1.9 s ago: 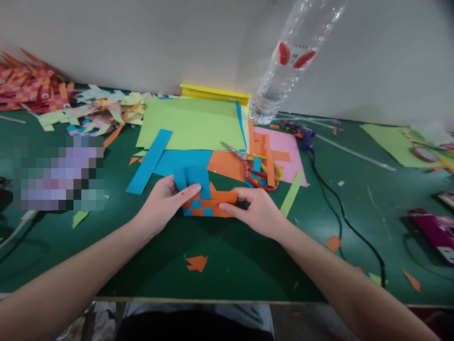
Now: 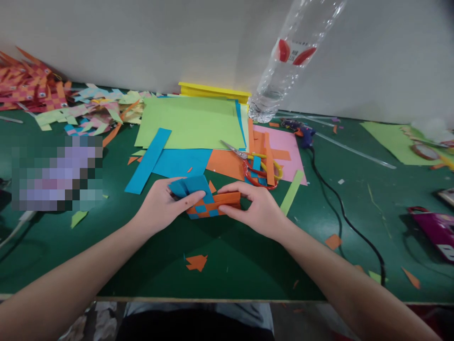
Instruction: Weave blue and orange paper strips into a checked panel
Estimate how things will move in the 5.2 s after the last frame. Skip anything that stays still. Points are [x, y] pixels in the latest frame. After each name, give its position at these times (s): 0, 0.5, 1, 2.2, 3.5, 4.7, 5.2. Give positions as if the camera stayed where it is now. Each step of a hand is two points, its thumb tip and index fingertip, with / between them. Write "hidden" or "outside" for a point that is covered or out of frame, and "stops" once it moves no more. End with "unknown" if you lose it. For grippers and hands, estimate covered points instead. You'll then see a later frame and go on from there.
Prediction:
blue and orange woven paper panel: [205, 199] [212, 199] [219, 196] [206, 170] [208, 177] stops
left hand: [206, 192]/[197, 202] [204, 194]/[201, 196] [205, 200]/[204, 200] [197, 181]/[191, 179] [206, 192]/[201, 184] [204, 191]/[202, 187] [205, 193]/[202, 188]
right hand: [222, 208]/[218, 194] [229, 194]/[231, 175] [232, 190]/[233, 171] [231, 189]/[232, 178] [229, 187]/[231, 186] [229, 186]/[228, 187] [225, 191]/[226, 191]

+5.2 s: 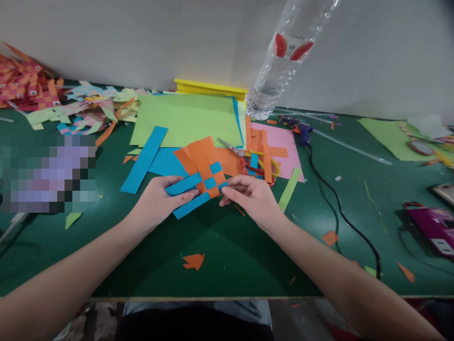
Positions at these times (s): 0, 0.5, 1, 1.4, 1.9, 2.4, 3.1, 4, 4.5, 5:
blue and orange woven paper panel: [204, 176] [203, 177] [203, 178] [203, 177] [207, 181] [208, 186] stops
right hand: [221, 189]/[223, 189] [218, 195]/[222, 195] [219, 195]/[224, 196] [220, 194]/[225, 196] [220, 194]/[222, 192] [223, 193]/[227, 185] [225, 191]/[222, 184] [226, 193]/[221, 194] [224, 194]/[223, 195] [223, 194]/[230, 177]

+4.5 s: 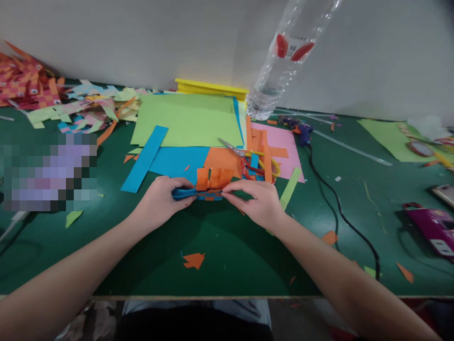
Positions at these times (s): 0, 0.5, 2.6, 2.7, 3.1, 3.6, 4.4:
blue and orange woven paper panel: [208, 189] [211, 187] [211, 205] [212, 203] [211, 202] [207, 197] [207, 209]
left hand: [195, 196]/[195, 193] [198, 191]/[194, 173] [206, 197]/[200, 199] [209, 201]/[206, 197] [210, 203]/[207, 203] [206, 196]/[201, 200] [211, 203]/[204, 209]
right hand: [225, 193]/[224, 195] [223, 194]/[230, 176] [223, 194]/[227, 199] [225, 194]/[228, 199] [219, 208]/[216, 201] [220, 201]/[213, 202] [218, 212]/[219, 196]

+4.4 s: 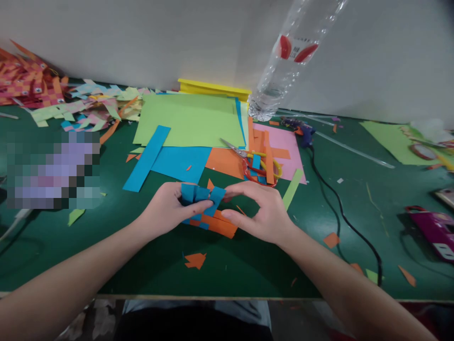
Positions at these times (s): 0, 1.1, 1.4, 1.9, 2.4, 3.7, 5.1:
blue and orange woven paper panel: [209, 209] [223, 212] [224, 214] [223, 215] [213, 198] [205, 182] [203, 190]
left hand: [214, 204]/[206, 209] [216, 214]/[216, 214] [216, 215]/[219, 216] [216, 214]/[217, 213] [206, 199]/[207, 202] [200, 186]/[194, 190] [203, 186]/[198, 191]
right hand: [221, 212]/[222, 197] [229, 203]/[226, 204] [223, 213]/[227, 201] [221, 210]/[218, 209] [204, 189]/[203, 187] [222, 185]/[217, 185] [215, 195]/[211, 191]

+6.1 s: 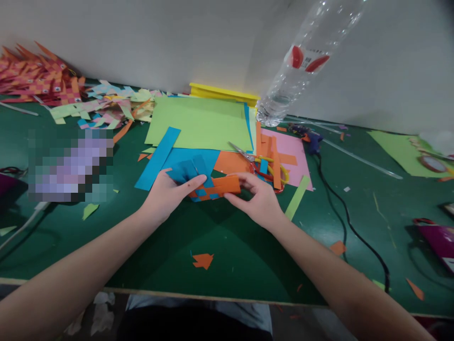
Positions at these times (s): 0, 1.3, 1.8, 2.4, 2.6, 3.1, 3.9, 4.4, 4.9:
blue and orange woven paper panel: [209, 185] [218, 184] [219, 185] [219, 185] [219, 186] [219, 185] [224, 182] [224, 184] [222, 180]
left hand: [206, 176]/[198, 184] [206, 188]/[206, 186] [205, 188]/[205, 186] [205, 188]/[204, 186] [206, 187]/[204, 184] [206, 184]/[198, 188] [205, 176]/[201, 162] [219, 197]/[216, 198] [211, 186]/[201, 194]
right hand: [227, 195]/[227, 178] [238, 186]/[237, 183] [236, 186]/[236, 185] [232, 189]/[233, 187] [232, 188]/[234, 189] [229, 196]/[226, 187] [236, 183]/[232, 174] [237, 183]/[233, 175] [235, 185]/[234, 179]

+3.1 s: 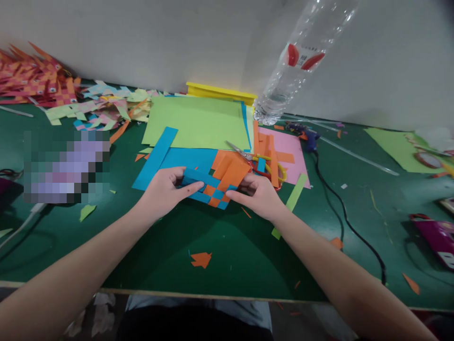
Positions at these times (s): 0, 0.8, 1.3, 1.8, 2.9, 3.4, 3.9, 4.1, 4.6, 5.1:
blue and orange woven paper panel: [216, 184] [221, 181] [221, 183] [219, 179] [215, 188] [212, 193] [210, 194] [211, 195] [209, 194] [216, 184]
left hand: [203, 183]/[195, 188] [202, 175]/[198, 161] [216, 196]/[213, 197] [208, 185]/[199, 193] [210, 188]/[204, 192] [209, 188]/[201, 199] [210, 188]/[201, 200] [210, 189]/[200, 201] [210, 189]/[193, 203] [197, 171]/[196, 168]
right hand: [226, 194]/[223, 186] [232, 182]/[230, 173] [234, 182]/[230, 174] [232, 184]/[231, 178] [229, 188]/[231, 184] [222, 197]/[221, 191] [221, 201]/[219, 195] [222, 200]/[217, 194] [220, 203]/[217, 195] [227, 191]/[229, 185]

